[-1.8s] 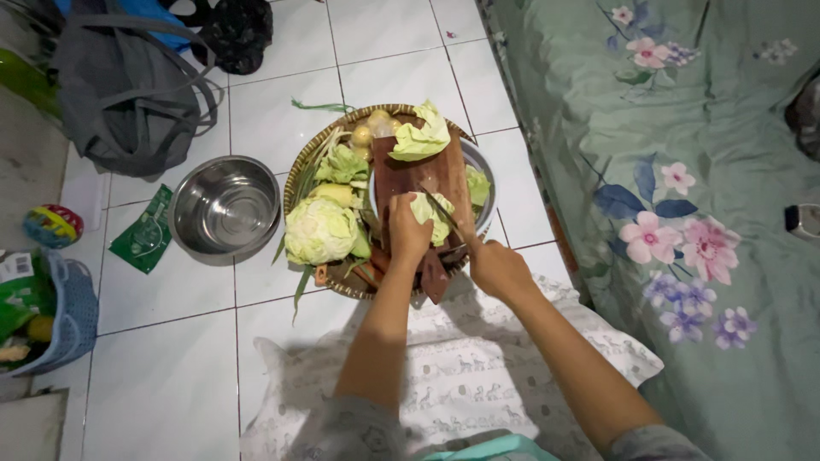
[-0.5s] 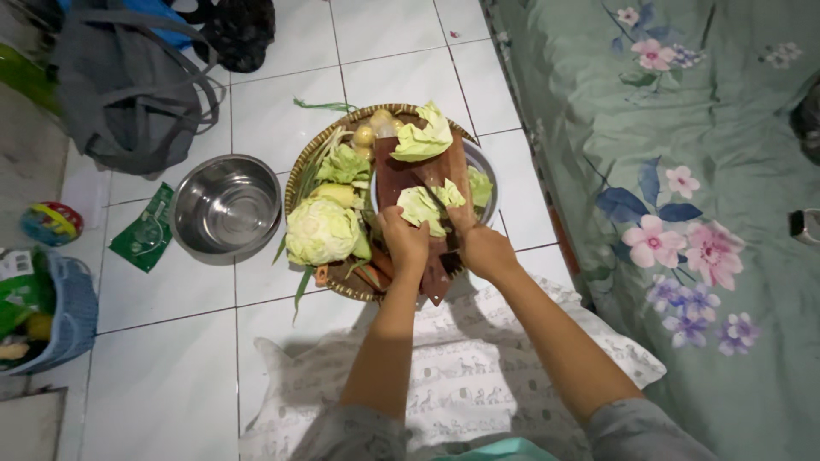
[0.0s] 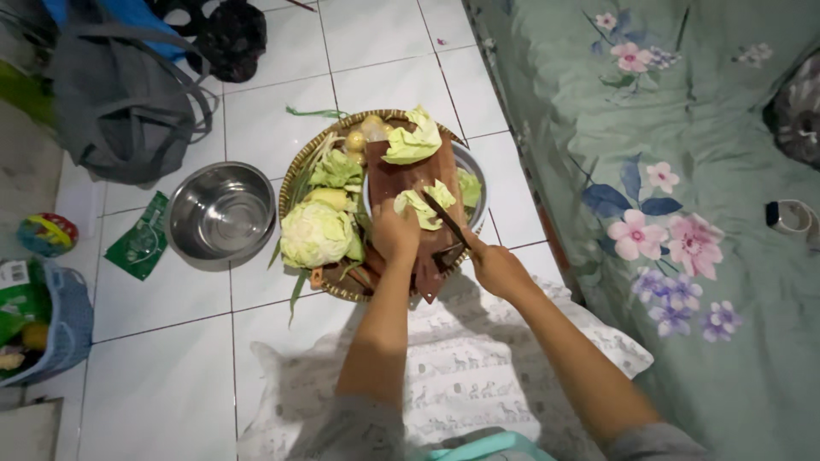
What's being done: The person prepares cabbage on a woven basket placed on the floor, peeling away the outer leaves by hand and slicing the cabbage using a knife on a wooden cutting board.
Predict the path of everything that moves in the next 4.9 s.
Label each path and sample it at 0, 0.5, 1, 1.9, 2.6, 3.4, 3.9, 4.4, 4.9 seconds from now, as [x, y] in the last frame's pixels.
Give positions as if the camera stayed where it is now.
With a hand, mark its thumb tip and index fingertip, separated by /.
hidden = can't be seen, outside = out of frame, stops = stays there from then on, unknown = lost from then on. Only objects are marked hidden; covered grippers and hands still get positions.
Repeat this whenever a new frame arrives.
kitchen knife with dark blade: [456, 232] [467, 231] [452, 226] [443, 228] [439, 236] [485, 232] [484, 216] [495, 206] [505, 200]
small pale green cabbage leaf: [423, 206] [435, 209] [431, 208] [420, 210] [428, 205] [447, 198] hidden hidden hidden
left hand: [408, 209]/[395, 204] [423, 215]/[418, 216] [415, 218]/[403, 216] [402, 215]/[398, 208] [417, 221]/[412, 221] [447, 202]/[446, 203] [445, 192]/[446, 189] [425, 200]/[426, 195] [411, 169]/[401, 172]
right hand: [475, 258]/[464, 229] [480, 256]/[473, 223] [468, 255]/[459, 219] [466, 250]/[449, 224] [457, 266]/[447, 231] [490, 246]/[490, 220] [485, 222]/[481, 206] [501, 209]/[488, 202] [511, 207]/[503, 189]

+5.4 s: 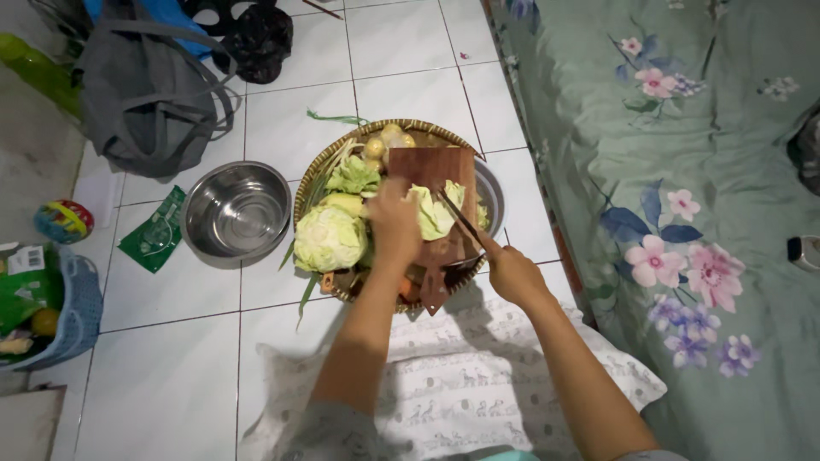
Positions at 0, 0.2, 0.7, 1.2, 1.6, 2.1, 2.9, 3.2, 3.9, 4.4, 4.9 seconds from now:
kitchen knife with dark blade: [471, 230] [485, 225] [481, 215] [492, 224] [464, 233] [489, 244] [488, 241] [500, 240] [472, 244] [456, 239] [460, 235]
large curled cabbage leaf: [433, 210] [427, 208] [423, 210] [418, 214] [418, 217] [413, 215] [409, 214] [416, 221] [420, 224] [422, 219] [414, 218]
left hand: [415, 196]/[407, 191] [450, 230]/[449, 222] [445, 228]/[451, 219] [443, 232]/[440, 224] [444, 239]/[442, 224] [428, 234]/[429, 216] [430, 235]/[433, 228] [443, 239]/[441, 234] [440, 243]/[443, 230] [447, 240]/[433, 216] [445, 232]/[436, 220]
right hand: [498, 261]/[479, 231] [506, 254]/[489, 226] [509, 235]/[486, 211] [514, 249]/[498, 222] [485, 257]/[470, 231] [509, 264]/[494, 240] [524, 262]/[501, 241] [528, 264]/[509, 240] [494, 271]/[479, 243] [483, 260]/[468, 240] [473, 251]/[464, 229]

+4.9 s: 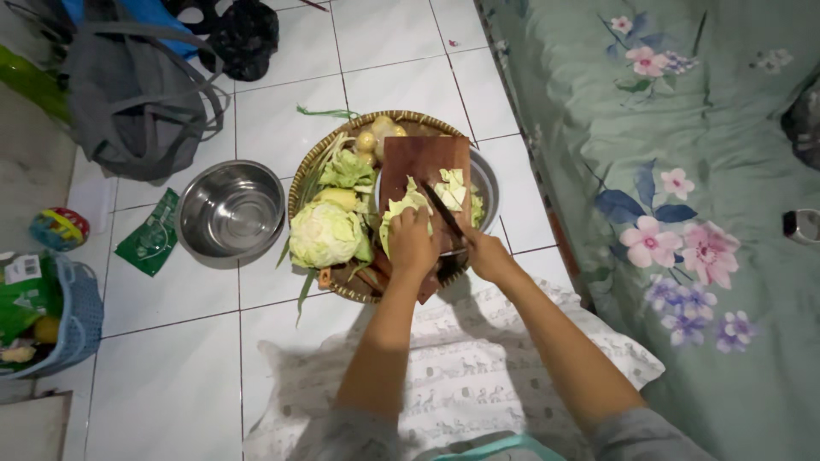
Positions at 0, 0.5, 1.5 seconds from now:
kitchen knife with dark blade: [452, 225] [470, 217] [458, 231]
left hand: [436, 223]/[427, 211] [434, 233]/[431, 212] [424, 235]/[422, 215]
right hand: [466, 241]/[456, 219] [486, 242]/[476, 211] [479, 247]/[464, 223]

